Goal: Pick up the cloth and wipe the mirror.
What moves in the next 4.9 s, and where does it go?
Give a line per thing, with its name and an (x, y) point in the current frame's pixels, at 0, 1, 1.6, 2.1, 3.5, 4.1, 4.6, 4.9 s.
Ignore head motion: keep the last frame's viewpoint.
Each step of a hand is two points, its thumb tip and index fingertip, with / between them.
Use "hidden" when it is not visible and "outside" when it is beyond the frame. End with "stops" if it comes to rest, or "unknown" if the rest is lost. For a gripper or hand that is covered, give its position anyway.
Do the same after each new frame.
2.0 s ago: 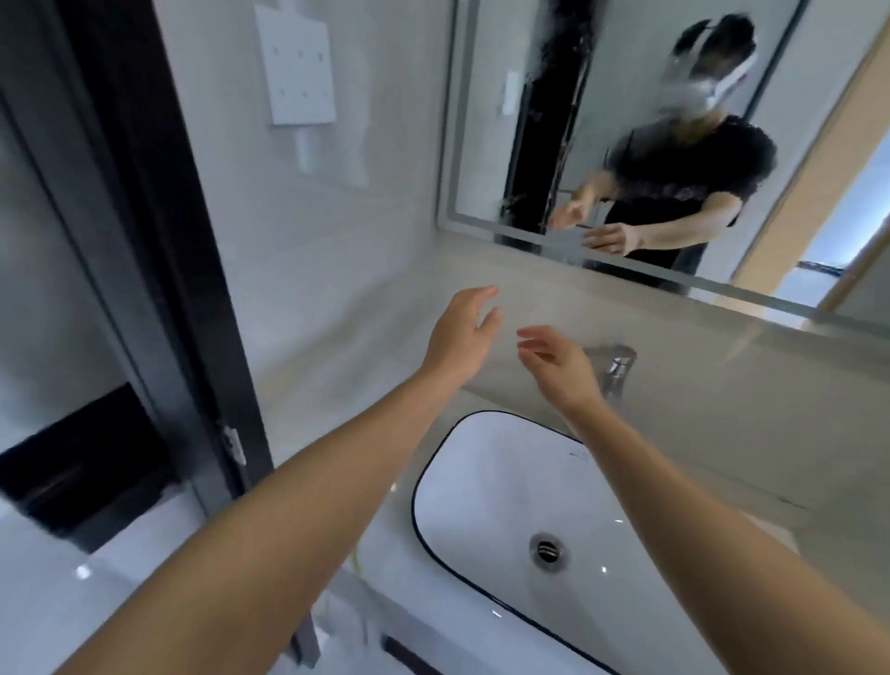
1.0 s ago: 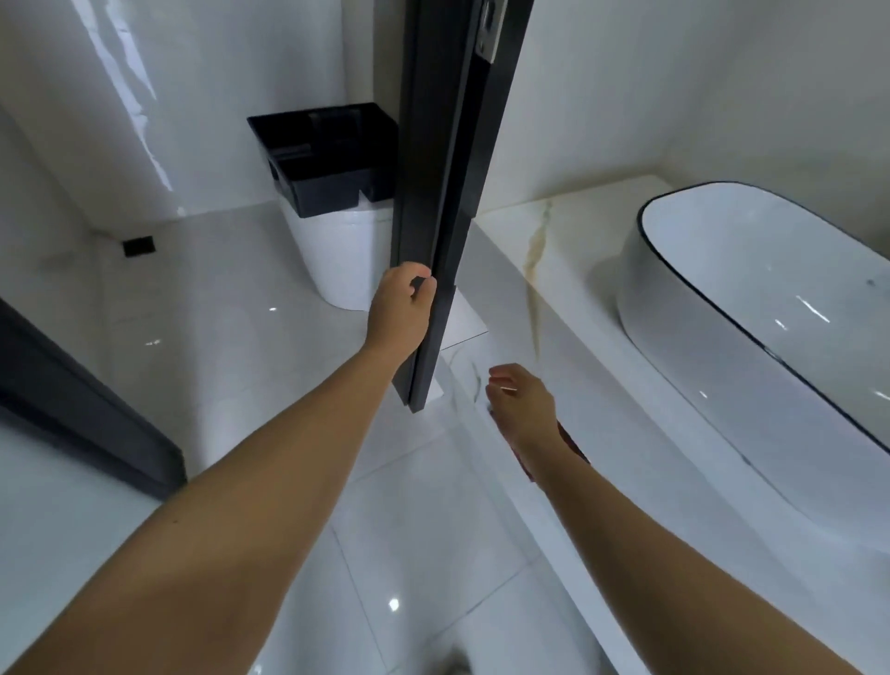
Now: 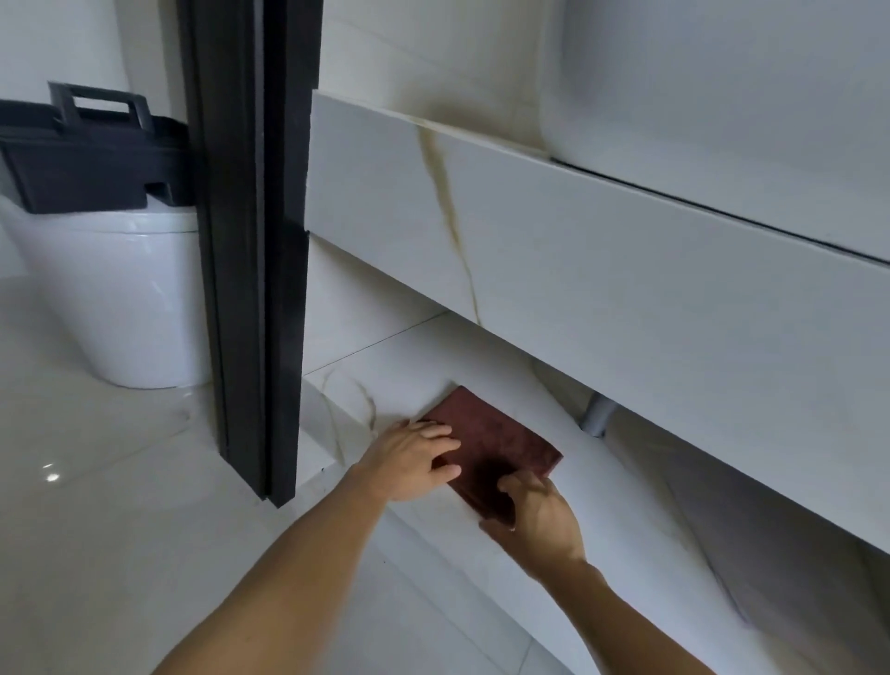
brown cloth: (487, 448) (485, 464) (436, 459) (302, 132) outside outside outside outside
left hand: (459, 465)/(459, 436) (416, 458)/(444, 453) (376, 411)/(399, 407) (218, 80)/(257, 99) outside outside outside outside
right hand: (479, 518)/(494, 481) (477, 533)/(493, 493) (488, 457)/(484, 462) (404, 140)/(388, 174) outside outside outside outside

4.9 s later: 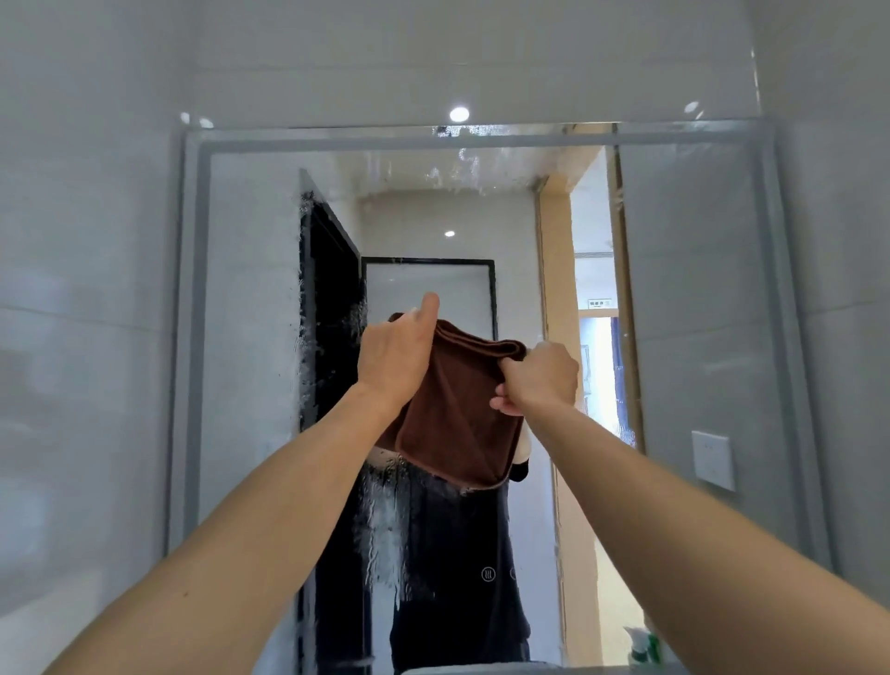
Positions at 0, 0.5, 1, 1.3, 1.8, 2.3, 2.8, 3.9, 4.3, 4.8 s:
brown cloth: (453, 405) (450, 399) (442, 403) (445, 403) (445, 401) (472, 325) (462, 283) (447, 191) (315, 281) (295, 192)
left hand: (412, 338)/(418, 326) (401, 385)/(425, 368) (476, 414)/(453, 345) (461, 396)/(442, 359) (467, 423)/(456, 367) (428, 321)/(441, 284) (366, 266)/(371, 253) (303, 268)/(313, 270) (266, 270)/(260, 274) (201, 251)/(202, 251)
right hand: (513, 365)/(508, 373) (412, 496)/(445, 426) (506, 395)/(513, 370) (522, 382)/(526, 368) (508, 379)/(508, 376) (443, 316)/(479, 281) (411, 295)/(436, 238) (388, 184)/(416, 138) (269, 309)/(264, 262) (242, 185)/(261, 134)

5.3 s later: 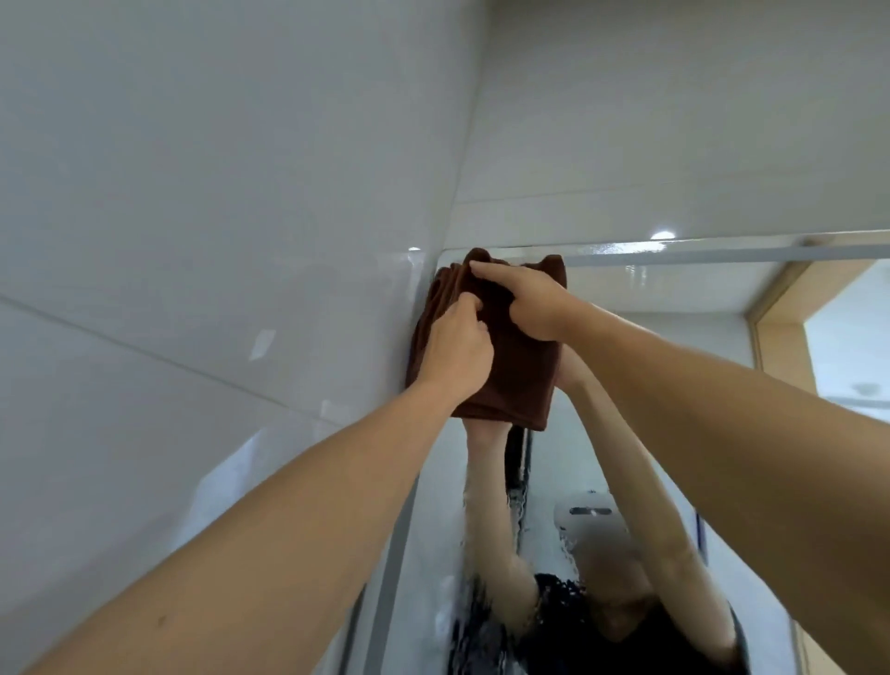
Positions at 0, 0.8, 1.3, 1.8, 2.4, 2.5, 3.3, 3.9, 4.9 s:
brown cloth: (494, 342) (511, 360) (618, 516) (605, 531) (446, 629) (558, 673) outside outside (821, 473)
left hand: (477, 318)/(482, 301) (552, 364)/(531, 324) (731, 566)/(671, 482) (698, 559)/(629, 509) (498, 630)/(461, 606) outside/(594, 651) outside outside (674, 437)/(702, 447)
right hand: (526, 305)/(478, 266) (728, 391)/(695, 335) (721, 479)/(680, 407) (846, 535)/(790, 446) (846, 599)/(774, 503) (832, 616)/(763, 511) outside/(739, 634) outside (748, 427)/(763, 375)

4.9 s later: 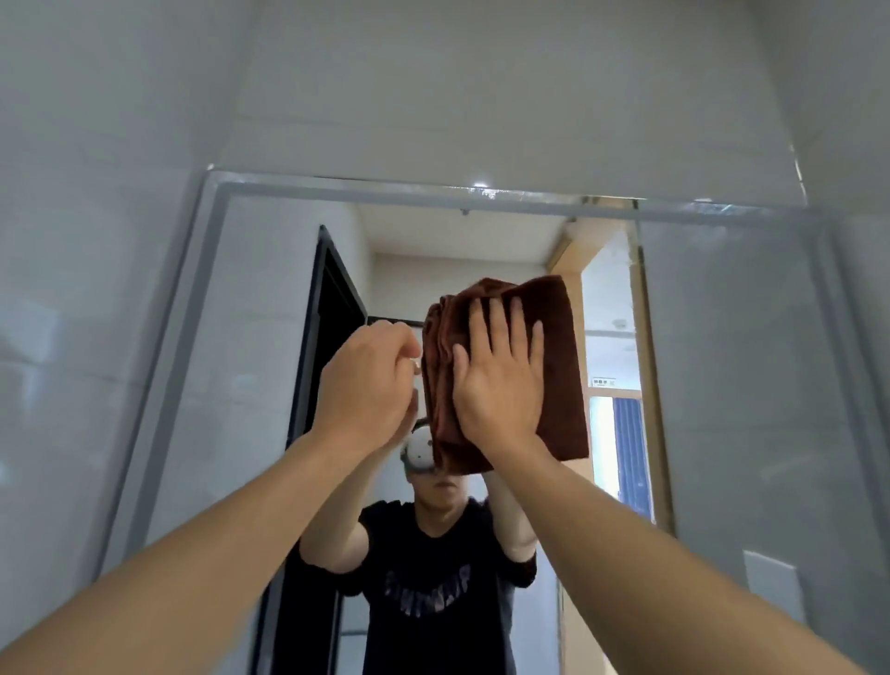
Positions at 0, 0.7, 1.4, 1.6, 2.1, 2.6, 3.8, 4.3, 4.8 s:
brown cloth: (505, 373) (681, 257) (692, 250) (792, 275) (603, 288) (765, 339) (855, 523) (626, 550) (710, 612)
left hand: (399, 352)/(420, 359) (452, 314)/(451, 301) (564, 302)/(558, 304) (576, 328)/(570, 321) (467, 330)/(465, 312) (561, 332)/(560, 298) (598, 419)/(590, 375) (544, 467)/(541, 417) (764, 556)/(753, 502)
right hand: (461, 343)/(480, 302) (640, 230)/(656, 199) (657, 231)/(664, 197) (758, 247)/(775, 219) (557, 270)/(575, 232) (730, 313)/(746, 281) (811, 492)/(838, 459) (570, 538)/(585, 479) (657, 590)/(674, 531)

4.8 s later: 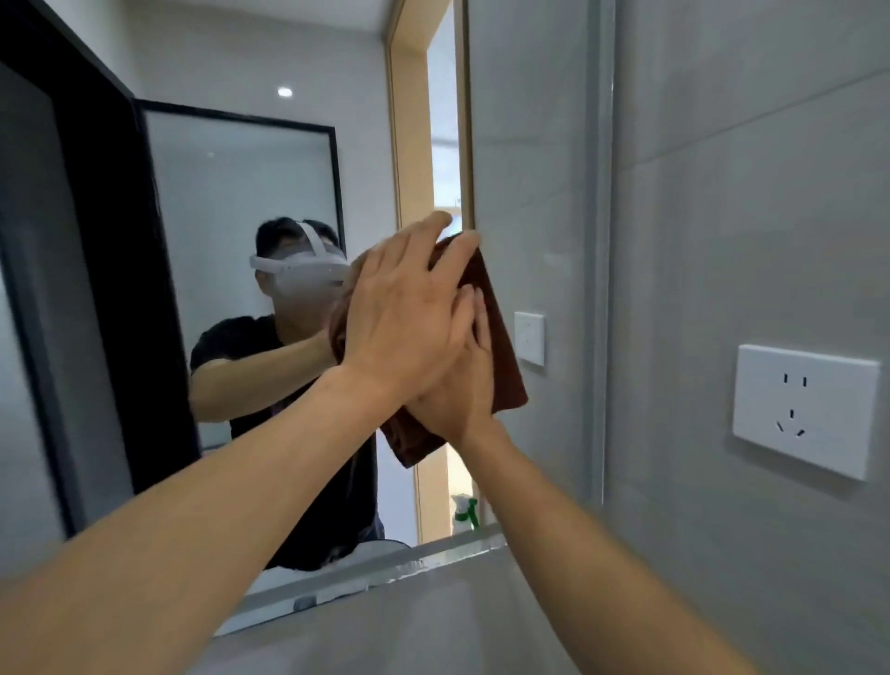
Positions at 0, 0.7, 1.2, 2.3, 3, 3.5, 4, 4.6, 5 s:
brown cloth: (438, 348) (528, 492) (351, 546) (266, 558) outside outside outside outside outside
left hand: (462, 283)/(465, 236) (423, 446)/(432, 397) (255, 485)/(270, 424) (64, 463)/(65, 396) outside outside outside outside outside
right hand: (392, 337)/(418, 286) (507, 474)/(542, 452) (307, 527)/(358, 491) (208, 593)/(214, 548) outside outside outside (15, 40)/outside outside

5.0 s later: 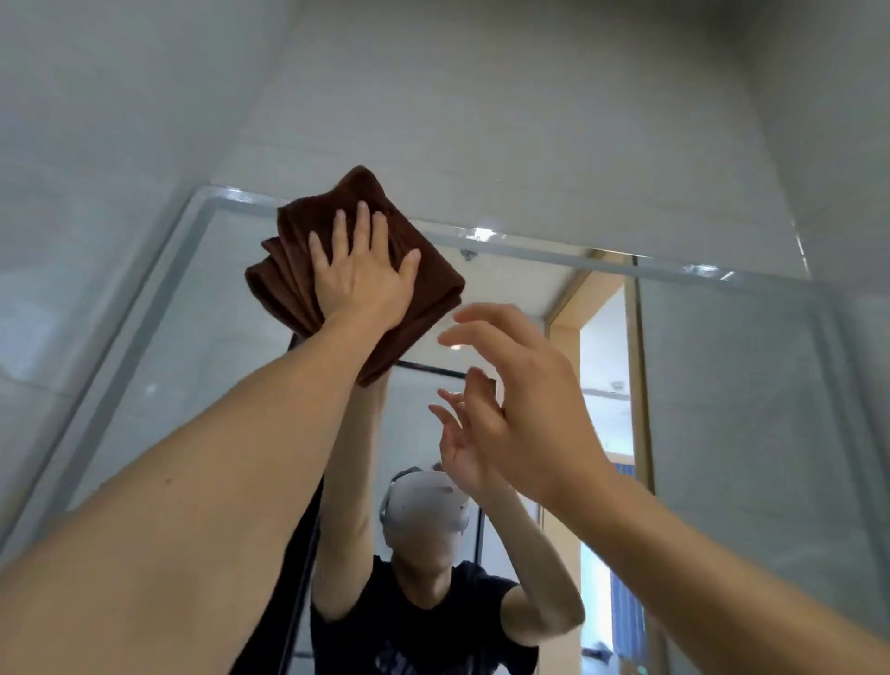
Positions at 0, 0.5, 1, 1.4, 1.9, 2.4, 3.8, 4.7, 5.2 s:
brown cloth: (355, 274) (421, 275) (232, 240) (152, 404) outside outside outside (723, 559) (817, 598)
left hand: (411, 252)/(372, 215) (473, 269)/(465, 222) (270, 224)/(244, 183) (201, 379)/(172, 326) outside outside outside (785, 614)/(784, 531) (879, 630)/(872, 605)
right hand: (474, 366)/(439, 343) (464, 318)/(444, 323) (272, 324)/(256, 299) (210, 355)/(204, 320) outside outside outside outside outside/(872, 543)

